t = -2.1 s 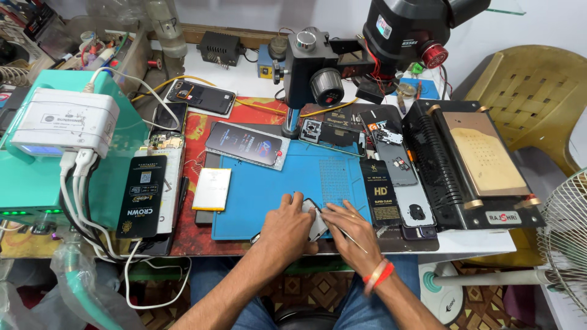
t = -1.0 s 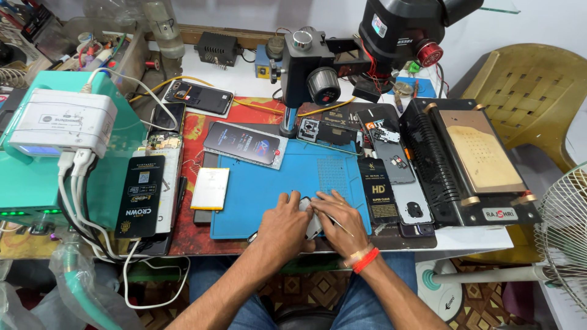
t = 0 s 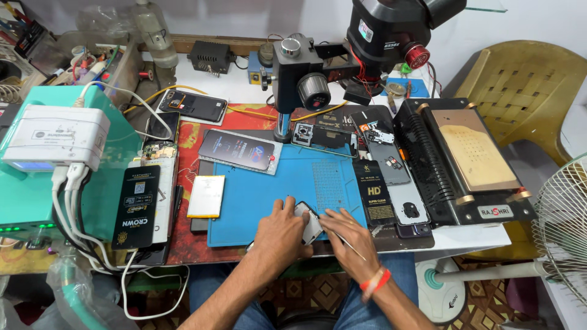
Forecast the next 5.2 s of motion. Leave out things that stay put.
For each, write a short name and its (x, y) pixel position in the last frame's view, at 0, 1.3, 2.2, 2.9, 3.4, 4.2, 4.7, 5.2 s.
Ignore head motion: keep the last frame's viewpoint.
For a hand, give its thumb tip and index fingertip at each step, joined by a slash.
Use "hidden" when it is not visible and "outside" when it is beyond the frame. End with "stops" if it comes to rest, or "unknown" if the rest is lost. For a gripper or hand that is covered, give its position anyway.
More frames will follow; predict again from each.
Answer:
black and silver phone frame: (297, 230) (289, 227) (290, 221) (289, 221) (291, 222) (293, 235) (295, 238) (296, 243)
gold metal tweezers: (346, 242) (326, 229) (341, 233) (325, 215) (325, 214) (365, 198) (335, 179) (334, 181)
left hand: (305, 253)/(301, 218) (294, 249)/(299, 212) (297, 244)/(300, 209) (297, 243)/(301, 209) (300, 244)/(303, 208) (297, 227)/(290, 189) (301, 226)/(295, 197) (305, 234)/(304, 202)
right hand: (328, 229)/(321, 220) (313, 219)/(307, 211) (324, 220)/(319, 213) (310, 206)/(307, 199) (311, 208)/(307, 199) (353, 195)/(340, 210) (339, 201)/(359, 207) (325, 208)/(320, 201)

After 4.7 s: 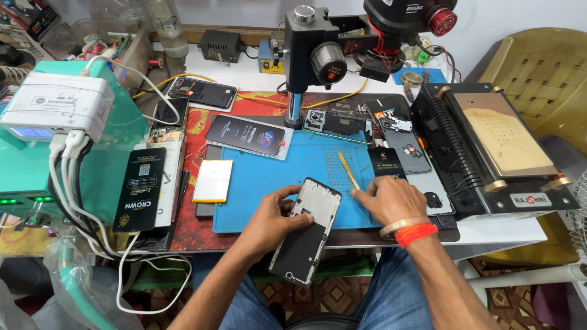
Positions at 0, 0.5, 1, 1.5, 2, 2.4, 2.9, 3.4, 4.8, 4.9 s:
black and silver phone frame: (305, 232) (306, 237) (311, 246) (311, 247) (308, 244) (321, 178) (303, 180) (309, 187) (303, 202) (302, 203)
gold metal tweezers: (349, 171) (348, 171) (348, 171) (348, 171) (348, 171) (348, 171) (348, 171) (348, 171) (378, 169) (382, 171)
left hand: (312, 218)/(306, 190) (316, 227)/(315, 194) (320, 234)/(326, 203) (322, 235)/(326, 205) (316, 236)/(323, 206) (253, 174)/(291, 166) (297, 190)/(292, 174) (289, 184)/(289, 165) (296, 213)/(312, 205) (296, 213)/(312, 206)
right hand: (353, 194)/(373, 201) (338, 200)/(332, 194) (341, 206)/(335, 197) (342, 214)/(336, 200) (340, 216)/(333, 202) (367, 187)/(364, 182) (338, 208)/(336, 193) (344, 203)/(337, 201) (361, 182)/(359, 168) (362, 182)/(359, 171)

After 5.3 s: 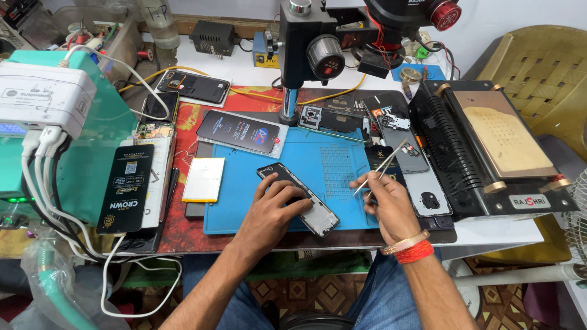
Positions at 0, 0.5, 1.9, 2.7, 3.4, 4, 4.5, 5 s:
gold metal tweezers: (381, 168) (385, 192) (384, 229) (374, 230) (377, 236) (375, 235) (375, 226) (369, 209)
right hand: (370, 172)/(359, 181) (357, 188)/(352, 197) (355, 221)/(353, 216) (349, 221)/(344, 213) (350, 221)/(345, 212) (349, 221)/(345, 211) (347, 215)/(343, 207) (342, 208)/(338, 204)

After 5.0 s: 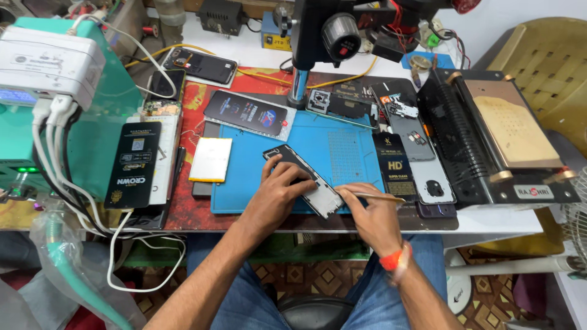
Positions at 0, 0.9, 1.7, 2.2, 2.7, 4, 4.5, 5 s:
gold metal tweezers: (372, 196) (363, 199) (340, 172) (340, 173) (350, 178) (383, 218) (368, 212) (355, 193)
right hand: (345, 194)/(341, 190) (339, 194)/(336, 188) (320, 173)/(316, 168) (323, 175)/(320, 171) (327, 181)/(327, 177) (353, 211)/(352, 202) (340, 202)/(339, 192) (330, 189)/(329, 182)

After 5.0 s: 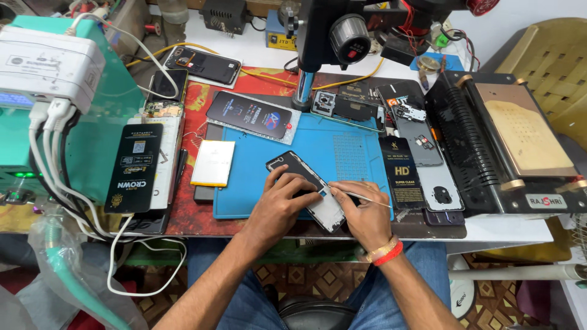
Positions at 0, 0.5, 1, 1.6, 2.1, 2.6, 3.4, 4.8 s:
black and silver phone frame: (305, 192) (308, 191) (308, 191) (310, 191) (309, 191) (319, 206) (326, 218) (327, 217)
gold metal tweezers: (360, 197) (362, 187) (363, 184) (361, 195) (359, 190) (365, 197) stops
left hand: (300, 204)/(317, 199) (301, 204)/(318, 199) (300, 203)/(319, 198) (303, 203)/(322, 197) (303, 203)/(321, 197) (312, 223)/(327, 215) (316, 234)/(333, 228) (319, 234)/(326, 205)

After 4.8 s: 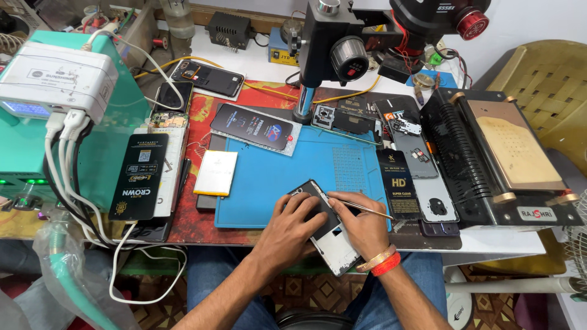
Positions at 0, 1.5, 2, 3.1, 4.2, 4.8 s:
black and silver phone frame: (326, 227) (327, 226) (325, 226) (322, 239) (323, 234) (319, 237)
gold metal tweezers: (360, 207) (348, 190) (348, 191) (366, 190) (361, 185) (356, 179)
left hand: (317, 244)/(324, 215) (312, 231)/(328, 217) (309, 233)/(327, 216) (310, 248)/(324, 242) (316, 242)/(323, 236) (310, 244)/(319, 239)
right hand: (331, 202)/(331, 193) (324, 186)/(323, 182) (324, 187)/(325, 183) (337, 193)/(336, 188) (333, 195)/(328, 189) (325, 191)/(322, 188)

